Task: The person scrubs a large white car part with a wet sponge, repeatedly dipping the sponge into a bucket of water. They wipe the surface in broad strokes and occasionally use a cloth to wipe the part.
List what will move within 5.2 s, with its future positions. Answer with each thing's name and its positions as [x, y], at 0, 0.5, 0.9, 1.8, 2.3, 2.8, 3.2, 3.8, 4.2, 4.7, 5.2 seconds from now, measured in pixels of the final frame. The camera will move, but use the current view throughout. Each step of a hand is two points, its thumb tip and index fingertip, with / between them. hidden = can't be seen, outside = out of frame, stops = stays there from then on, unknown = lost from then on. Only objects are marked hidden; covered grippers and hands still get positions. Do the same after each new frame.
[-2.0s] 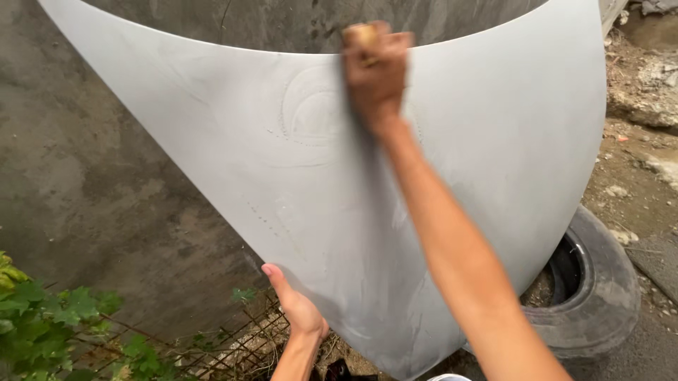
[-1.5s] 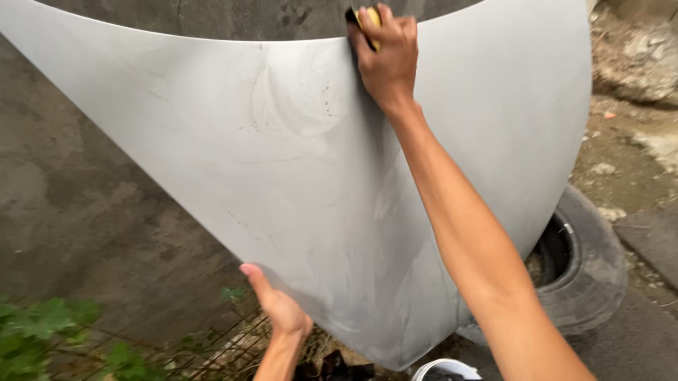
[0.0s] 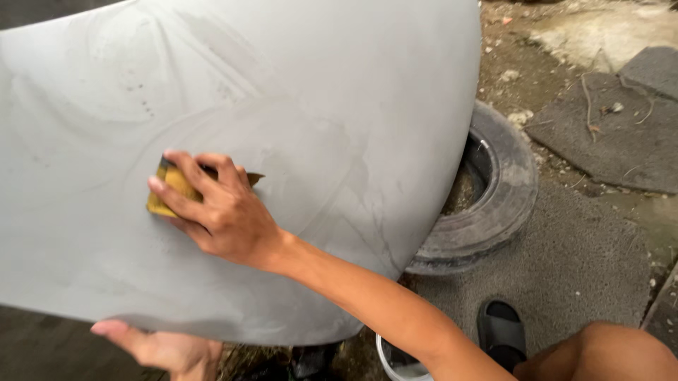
yellow sponge block with black sandpaper: [180, 188] [415, 213] [380, 237] [414, 310] [428, 341] [440, 361] [439, 346] [441, 334] [447, 324] [440, 343] [434, 346]
grey cloth: hidden hidden hidden hidden hidden hidden [407, 352] [401, 332] [409, 332] [405, 343] [397, 337]
left hand: [106, 327]/[132, 275] [101, 319]/[104, 301] [122, 306]/[118, 291] outside [431, 374]/[421, 357] [411, 369]/[407, 360] [392, 354]/[391, 351] [389, 336]/[383, 337] [393, 335]/[389, 344] [391, 335]/[397, 337] [379, 315]/[380, 323]
right hand: [197, 197]/[173, 175] [403, 208]/[408, 200] [365, 249]/[370, 227] [399, 353]/[401, 346] [393, 345]/[396, 338] [409, 339]/[415, 332] [405, 328]/[411, 323] [410, 300]/[416, 301] [418, 296]/[421, 302] [411, 310]/[405, 305] [405, 314]/[405, 311]

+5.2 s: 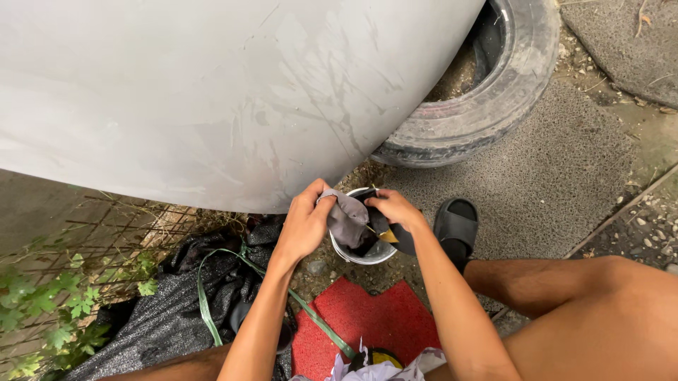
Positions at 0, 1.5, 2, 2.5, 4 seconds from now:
yellow sponge block with black sandpaper: [390, 233] [378, 231] [378, 241] [353, 160] [325, 192]
grey cloth: [346, 218] hidden hidden outside [360, 220]
right hand: [367, 201]/[369, 199] [361, 209]/[363, 210] [357, 222]/[368, 224] [337, 158]/[357, 156] [330, 175]/[344, 178]

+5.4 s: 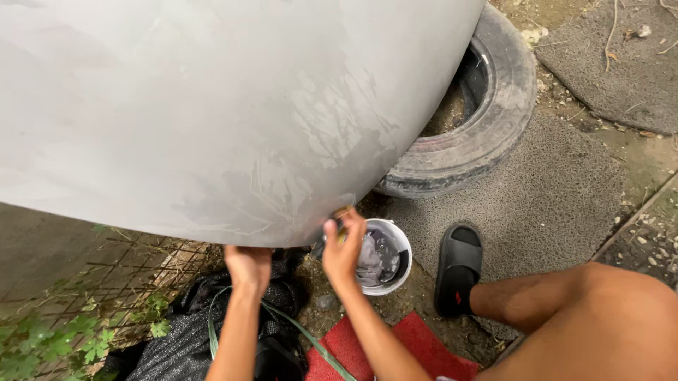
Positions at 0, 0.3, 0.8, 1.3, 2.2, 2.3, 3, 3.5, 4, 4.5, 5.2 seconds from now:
yellow sponge block with black sandpaper: [338, 220] [339, 176] [297, 210] [274, 205] [337, 92] [369, 69] [333, 12] outside [333, 71] [334, 79] [290, 28]
left hand: [226, 227]/[245, 212] [78, 218]/[98, 172] [36, 245]/[11, 240] [42, 253]/[12, 238] [50, 242]/[26, 236] [54, 242]/[33, 230] [58, 229]/[61, 194] [64, 220]/[73, 184] [73, 216]/[87, 181] [70, 218]/[85, 174] [53, 220]/[66, 184]
right hand: [331, 217]/[344, 216] [331, 184]/[345, 176] [287, 218]/[298, 207] [268, 218]/[283, 199] [323, 107]/[343, 112] [348, 66]/[366, 79] [308, 9]/[330, 18] [249, 7]/[280, 11] [310, 68]/[332, 71] [310, 84]/[322, 82] [282, 33]/[297, 25]

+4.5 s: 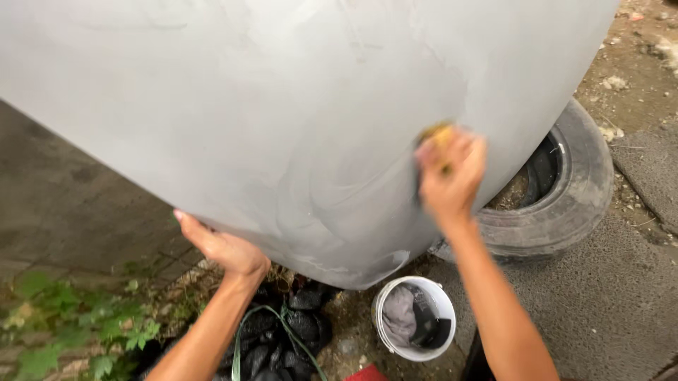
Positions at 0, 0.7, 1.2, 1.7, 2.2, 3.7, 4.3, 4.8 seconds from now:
yellow sponge block with black sandpaper: [438, 146] [413, 95] [464, 202] [474, 206] [444, 238] [356, 274] [263, 198] [239, 150]
left hand: [176, 218]/[190, 177] [167, 218]/[172, 182] [162, 224]/[150, 190] [162, 219]/[149, 183] [163, 226]/[152, 180] [132, 185]/[173, 143] [188, 175]/[197, 171] [146, 182]/[208, 168]
right hand: [414, 145]/[424, 145] [406, 97]/[419, 93] [458, 196]/[461, 209] [476, 196]/[480, 209] [446, 226]/[450, 237] [341, 280]/[343, 280] [255, 221]/[252, 215] [217, 172]/[229, 170]

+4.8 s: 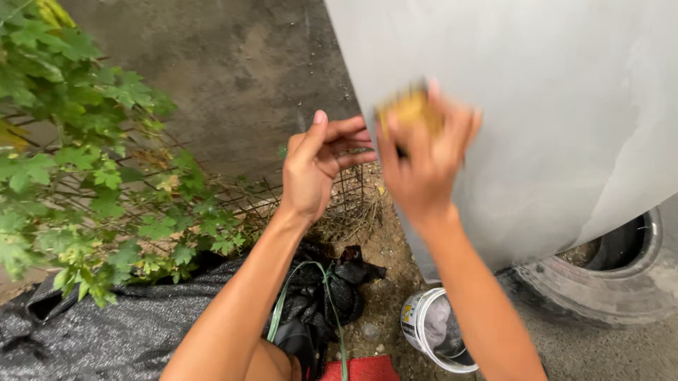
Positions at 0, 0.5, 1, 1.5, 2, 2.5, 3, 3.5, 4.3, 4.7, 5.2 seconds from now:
yellow sponge block with black sandpaper: [409, 114] [428, 204] [390, 81] outside [449, 127] [505, 205] outside [446, 176] outside [469, 215] [515, 190]
left hand: [316, 113]/[365, 121] [316, 114]/[372, 122] [309, 111]/[375, 118] [315, 116]/[375, 126] [407, 163]/[387, 139] [387, 96]/[370, 122] [351, 128]/[376, 131] [400, 181]/[395, 156] [410, 154]/[400, 134] [403, 120]/[395, 116] [399, 126]/[402, 134]
right hand: [376, 127]/[393, 129] [399, 209]/[410, 210] [364, 100]/[379, 96] [319, 9]/[337, 1] unknown

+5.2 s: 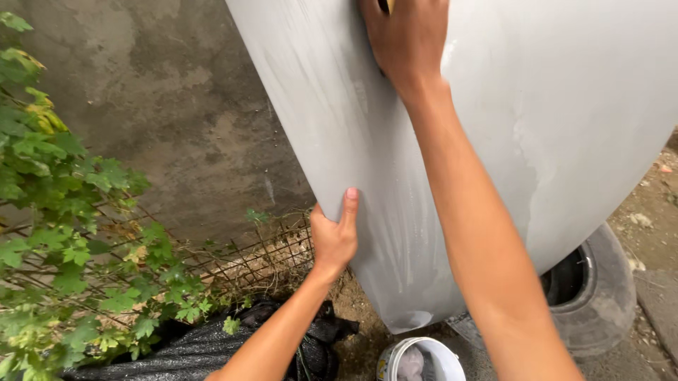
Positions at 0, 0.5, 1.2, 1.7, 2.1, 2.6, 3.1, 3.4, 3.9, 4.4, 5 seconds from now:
yellow sponge block with black sandpaper: [457, 240] [492, 216] [494, 149] [406, 245] [439, 241] [474, 235] [480, 283] [462, 332] outside outside outside
left hand: [352, 193]/[357, 197] [339, 193]/[343, 209] [333, 197]/[335, 224] [331, 202]/[338, 228] [337, 203]/[347, 219] [334, 193]/[341, 218] [328, 184]/[304, 173] [348, 205]/[311, 184] [352, 209]/[297, 184] [347, 212]/[292, 187] [345, 217]/[292, 189]

